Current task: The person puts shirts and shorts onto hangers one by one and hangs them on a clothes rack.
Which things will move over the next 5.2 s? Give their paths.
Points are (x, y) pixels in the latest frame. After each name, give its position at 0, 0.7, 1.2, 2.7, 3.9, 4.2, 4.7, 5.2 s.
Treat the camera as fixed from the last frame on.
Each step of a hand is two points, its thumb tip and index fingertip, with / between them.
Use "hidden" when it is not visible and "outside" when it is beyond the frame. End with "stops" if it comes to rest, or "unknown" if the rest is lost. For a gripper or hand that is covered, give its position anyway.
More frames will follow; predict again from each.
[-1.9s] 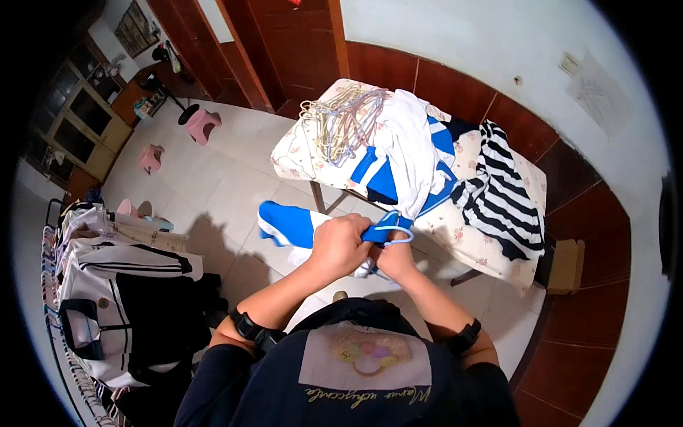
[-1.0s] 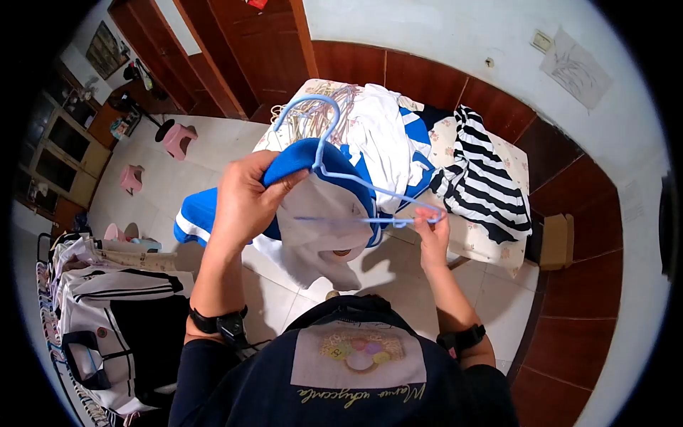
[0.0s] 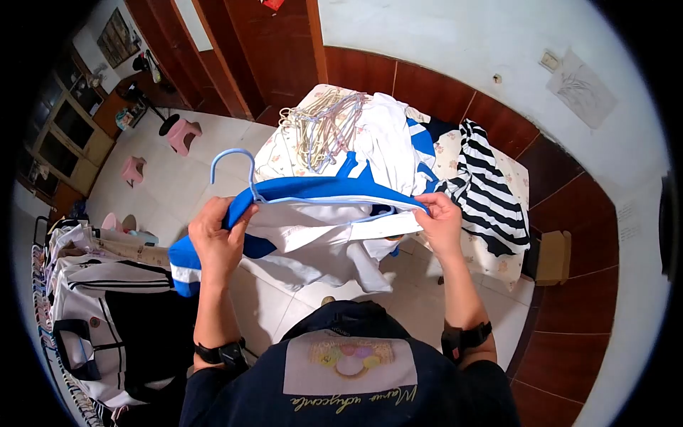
white and blue polo shirt: (315, 240) (314, 235) (309, 239) (320, 236) (241, 329) (197, 332) (160, 330) (130, 324)
light blue plastic hanger: (261, 205) (272, 213) (274, 214) (371, 142) (259, 267) (216, 281) (177, 298) (138, 321)
left hand: (253, 204)/(240, 203) (255, 212)/(247, 217) (255, 211)/(251, 211) (223, 204)/(221, 198) (204, 308)/(196, 302) (159, 323)/(153, 322) (131, 361)/(130, 365) (102, 365)/(102, 369)
right hand: (413, 207)/(413, 195) (374, 212)/(386, 181) (355, 214)/(359, 184) (447, 175)/(462, 156) (287, 270)/(286, 252) (213, 275)/(213, 267) (148, 283)/(146, 275) (109, 261)/(111, 256)

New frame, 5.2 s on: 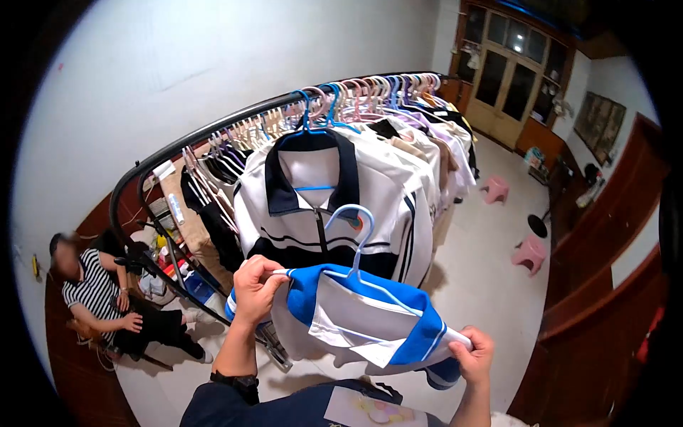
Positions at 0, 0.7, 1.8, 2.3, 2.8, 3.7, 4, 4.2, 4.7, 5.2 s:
white and blue polo shirt: (352, 331) (330, 245) (326, 237) (326, 237) (326, 237) (326, 237) hidden hidden hidden hidden
light blue plastic hanger: (354, 286) (319, 166) (279, 175) hidden hidden hidden hidden hidden hidden hidden
left hand: (286, 274)/(279, 271) (254, 164)/(252, 163) (328, 315)/(328, 304) (316, 328)/(327, 318) outside/(361, 426) outside outside outside outside outside
right hand: (447, 343)/(452, 341) (432, 185)/(423, 186) (389, 319)/(405, 314) (371, 379)/(386, 372) outside outside outside outside unknown

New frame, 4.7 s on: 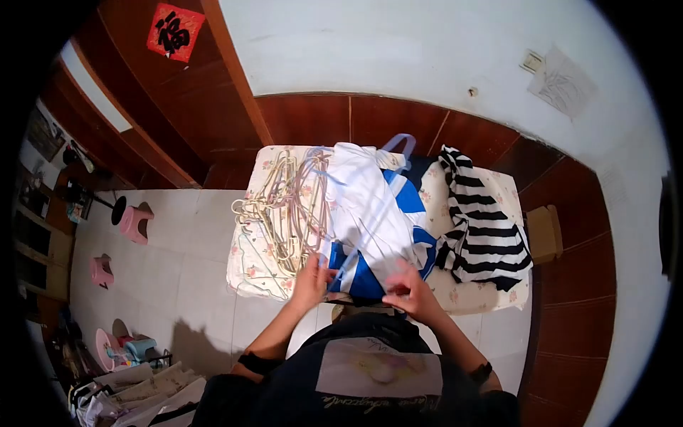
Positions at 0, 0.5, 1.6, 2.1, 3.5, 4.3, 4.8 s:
white and blue polo shirt: (371, 219) (377, 226) (376, 241) (389, 234) (405, 231) (395, 249) (377, 261)
light blue plastic hanger: (361, 197) (485, 273) (427, 199) (431, 194) (488, 171) (488, 219) (400, 209)
left hand: (326, 261)/(326, 260) (389, 299)/(397, 288) (384, 226)/(386, 220) (417, 281)/(408, 255) (374, 214)/(368, 214) (364, 219)/(370, 226) (406, 230)/(413, 240)
right hand: (385, 299)/(394, 264) (470, 281)/(476, 282) (417, 269)/(434, 228) (430, 239)/(436, 231) (537, 238)/(506, 228) (503, 222)/(504, 209) (415, 280)/(426, 248)

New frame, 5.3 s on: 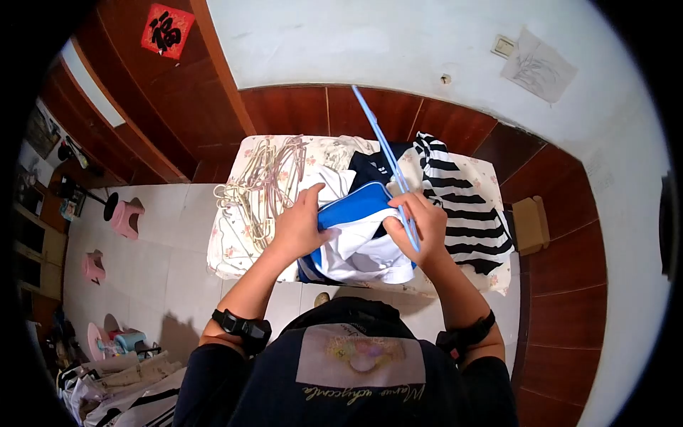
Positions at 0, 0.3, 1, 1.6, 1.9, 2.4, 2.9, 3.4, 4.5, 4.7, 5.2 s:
white and blue polo shirt: (357, 235) (360, 228) (337, 223) (317, 211) (312, 206) (297, 215) (348, 246) (406, 320) outside outside outside
light blue plastic hanger: (393, 171) (395, 170) (395, 178) (386, 185) (357, 221) (331, 220) (370, 231) (439, 316) outside outside outside
left hand: (332, 237)/(322, 191) (339, 232)/(323, 188) (269, 211)/(273, 203) (281, 190)/(284, 194) (281, 183)/(283, 188) (307, 220)/(305, 214) (331, 232)/(329, 225) (402, 348)/(398, 344) outside outside outside
right hand: (390, 217)/(393, 204) (396, 212)/(405, 207) (400, 213)/(401, 201) (405, 189)/(404, 179) (386, 220)/(379, 215) (321, 226)/(332, 222) (432, 223)/(457, 197) (426, 286)/(444, 269) outside outside outside

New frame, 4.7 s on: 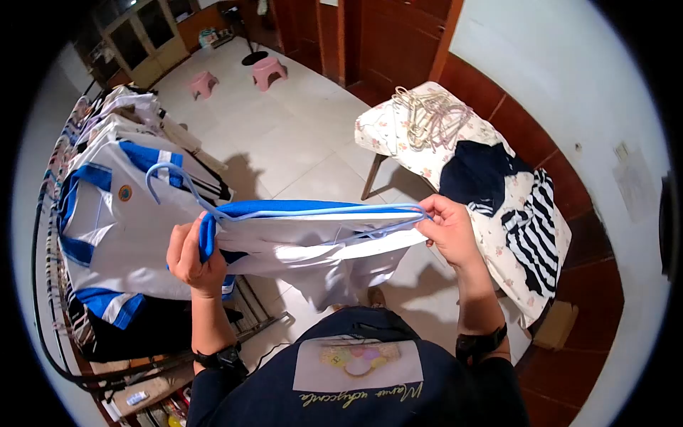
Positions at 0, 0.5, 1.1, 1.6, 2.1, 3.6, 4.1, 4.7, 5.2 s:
white and blue polo shirt: (315, 248) (288, 241) (265, 257) (272, 282) (273, 303) (179, 218) (147, 228) (127, 232) (135, 240)
light blue plastic hanger: (235, 222) (225, 243) (210, 275) (229, 317) (240, 318) (142, 204) (105, 218) (75, 229) (73, 233)
left hand: (206, 224)/(202, 212) (214, 269)/(208, 244) (200, 295)/(196, 302) (222, 335)/(216, 342) (227, 336)/(219, 336) (124, 247)/(113, 247) (83, 258)/(82, 260) (69, 262)/(69, 261) (122, 251)/(102, 244)
right hand: (416, 218)/(413, 210) (403, 165)/(398, 157) (347, 220)/(348, 214) (326, 215)/(320, 196) (288, 255)/(274, 242) (160, 151)/(157, 146) (147, 136)/(147, 137) (99, 148)/(99, 152) (145, 160)/(144, 157)

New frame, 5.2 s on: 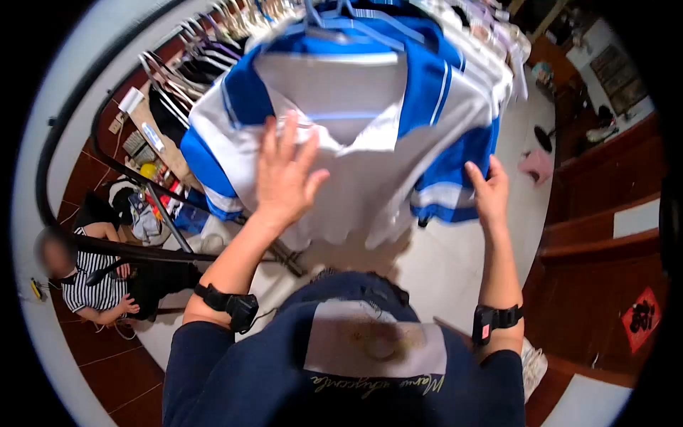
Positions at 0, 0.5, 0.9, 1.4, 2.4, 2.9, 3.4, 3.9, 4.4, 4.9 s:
white and blue polo shirt: (341, 155) (332, 177) stops
left hand: (321, 169)/(317, 130) (301, 270)/(304, 263) (312, 315)/(315, 309) (335, 367)/(334, 349) (364, 342)/(359, 326) (350, 283)/(343, 263) (353, 199)/(359, 164) (361, 336)/(370, 326) (398, 382)/(407, 378) (414, 404)/(423, 397)
right hand: (468, 159)/(471, 152) (381, 282)/(382, 270) (362, 326)/(350, 314) (379, 340)/(371, 329) (410, 339)/(408, 321) (392, 342)/(390, 333) (383, 340)/(385, 331) (374, 379)/(378, 372) (402, 425)/(407, 414) outside

